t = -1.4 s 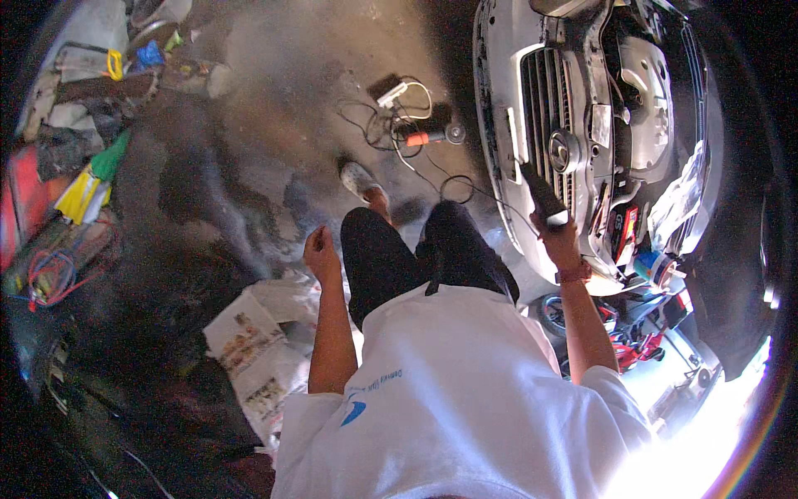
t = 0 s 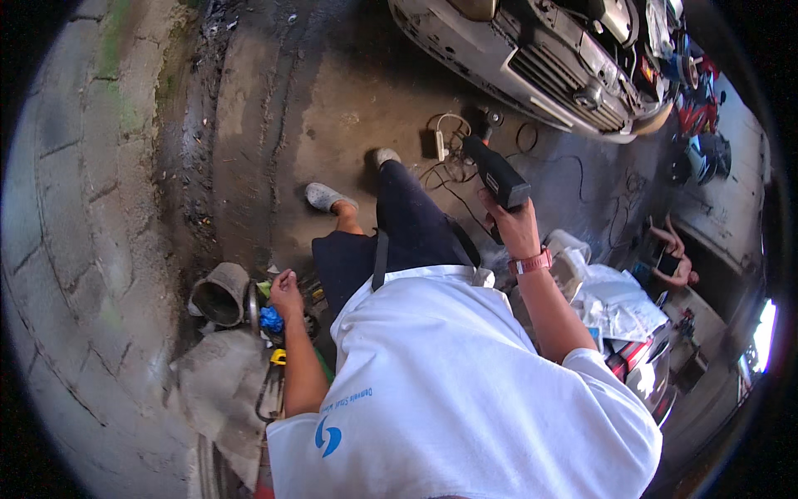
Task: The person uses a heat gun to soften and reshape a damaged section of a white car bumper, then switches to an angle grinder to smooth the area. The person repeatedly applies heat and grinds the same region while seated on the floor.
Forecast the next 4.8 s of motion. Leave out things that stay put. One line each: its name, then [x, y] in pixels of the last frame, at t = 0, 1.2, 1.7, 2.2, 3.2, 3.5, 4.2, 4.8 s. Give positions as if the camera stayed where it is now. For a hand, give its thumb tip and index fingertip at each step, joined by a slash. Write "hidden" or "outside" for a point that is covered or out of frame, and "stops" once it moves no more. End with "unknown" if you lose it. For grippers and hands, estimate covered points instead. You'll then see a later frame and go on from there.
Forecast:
black two-pronged plastic welding heat gun: [499, 175] [456, 123] [398, 104] stops
left hand: [291, 272]/[288, 270] [323, 111]/[322, 107] [379, 49]/[384, 38] [412, 50]/[415, 21] [411, 44]/[419, 17] [407, 51]/[417, 23] [402, 55]/[414, 32] [400, 38]/[399, 23]
right hand: [481, 194]/[486, 189] [433, 123]/[437, 126] [384, 107]/[390, 111] [387, 100]/[390, 102] stops

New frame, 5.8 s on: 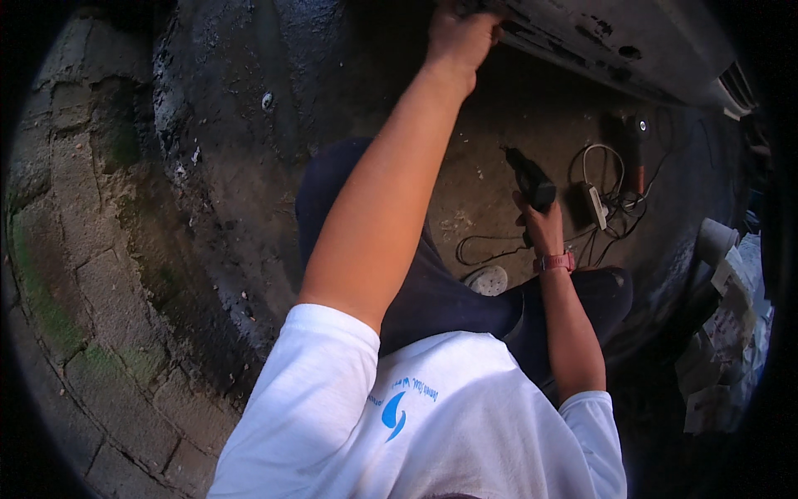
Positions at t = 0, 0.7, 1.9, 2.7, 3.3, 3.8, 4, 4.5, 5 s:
left hand: [507, 10]/outside outside [515, 11]/outside [550, 59]/[530, 19] [469, 93]/[463, 69] [463, 81]/[452, 54] [465, 78]/[453, 51] [483, 81]/[461, 73] [501, 76]/[467, 34]

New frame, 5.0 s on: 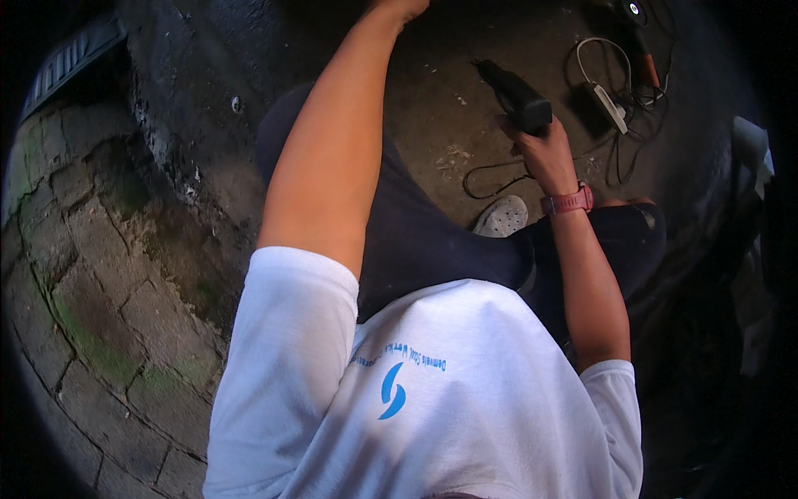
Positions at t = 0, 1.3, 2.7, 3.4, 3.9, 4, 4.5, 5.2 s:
black two-pronged plastic welding heat gun: [520, 101] [521, 103] [531, 102] [476, 127] [474, 109] [476, 108] [479, 107] [492, 90]
right hand: [501, 122]/[514, 113] [505, 122]/[518, 116] [513, 123]/[527, 120] [449, 148]/[471, 107] [441, 142]/[451, 102] [441, 143]/[449, 101] [441, 145]/[449, 96] [456, 127]/[455, 94]

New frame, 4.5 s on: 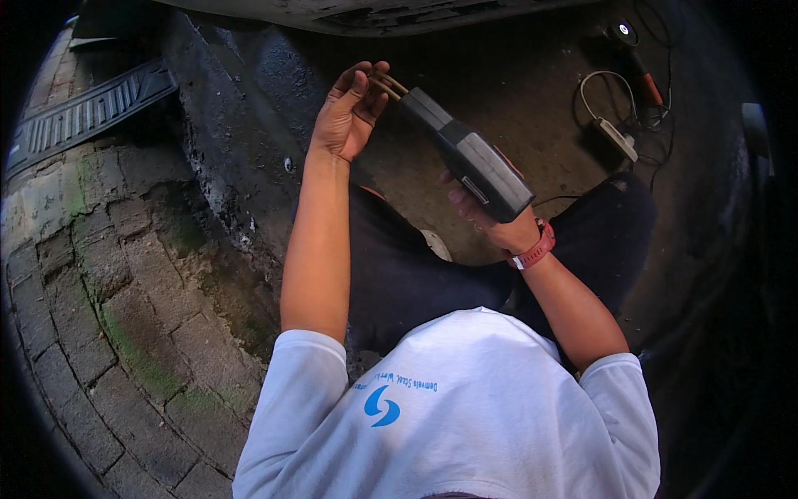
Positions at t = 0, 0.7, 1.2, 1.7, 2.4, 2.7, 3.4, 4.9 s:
black two-pronged plastic welding heat gun: [480, 166] [490, 150] [490, 149] [493, 144] [441, 137] [434, 127] [425, 116] [434, 119]
left hand: [357, 77]/[363, 65] [370, 72]/[378, 62] [378, 72]/[383, 63] [381, 71]/[385, 60] [384, 80]/[409, 94] [427, 93]/[434, 114] [430, 107]/[399, 116] [401, 89]/[424, 101]
right hand: [454, 200]/[456, 160] [464, 185]/[463, 157] [460, 181]/[460, 150] [465, 173]/[462, 148] [468, 156]/[456, 119] [463, 118]/[441, 94] [437, 133]/[433, 113] [457, 136]/[446, 97]

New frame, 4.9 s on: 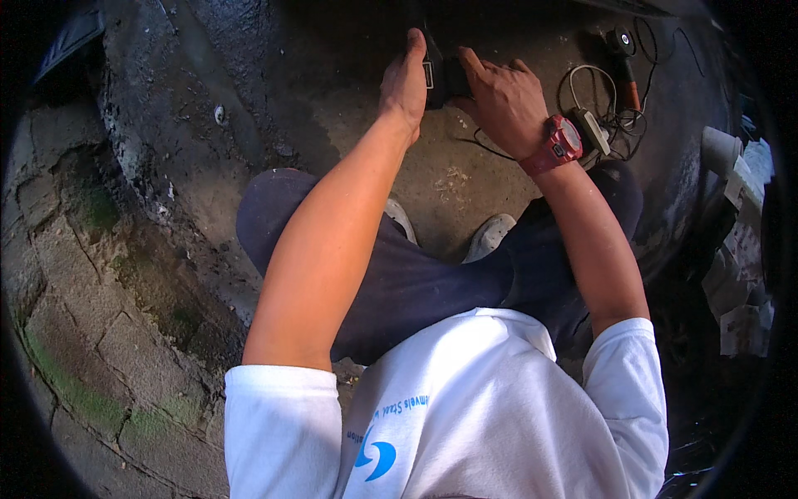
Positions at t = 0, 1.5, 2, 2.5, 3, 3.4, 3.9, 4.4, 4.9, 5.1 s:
black two-pronged plastic welding heat gun: [438, 75] [416, 80] [416, 79] [417, 78] [419, 78] [420, 78] [417, 77] stops
left hand: [415, 30]/[418, 51] [398, 33]/[411, 52] [401, 33]/[412, 51] [400, 33]/[412, 50] [405, 33]/[413, 50] [404, 32]/[414, 49] [401, 32]/[413, 49] stops
right hand: [462, 99]/[464, 54] [438, 104]/[448, 70] [438, 102]/[449, 70] [439, 99]/[450, 69] [443, 99]/[452, 68] [443, 98]/[452, 67] [441, 100]/[449, 65] stops

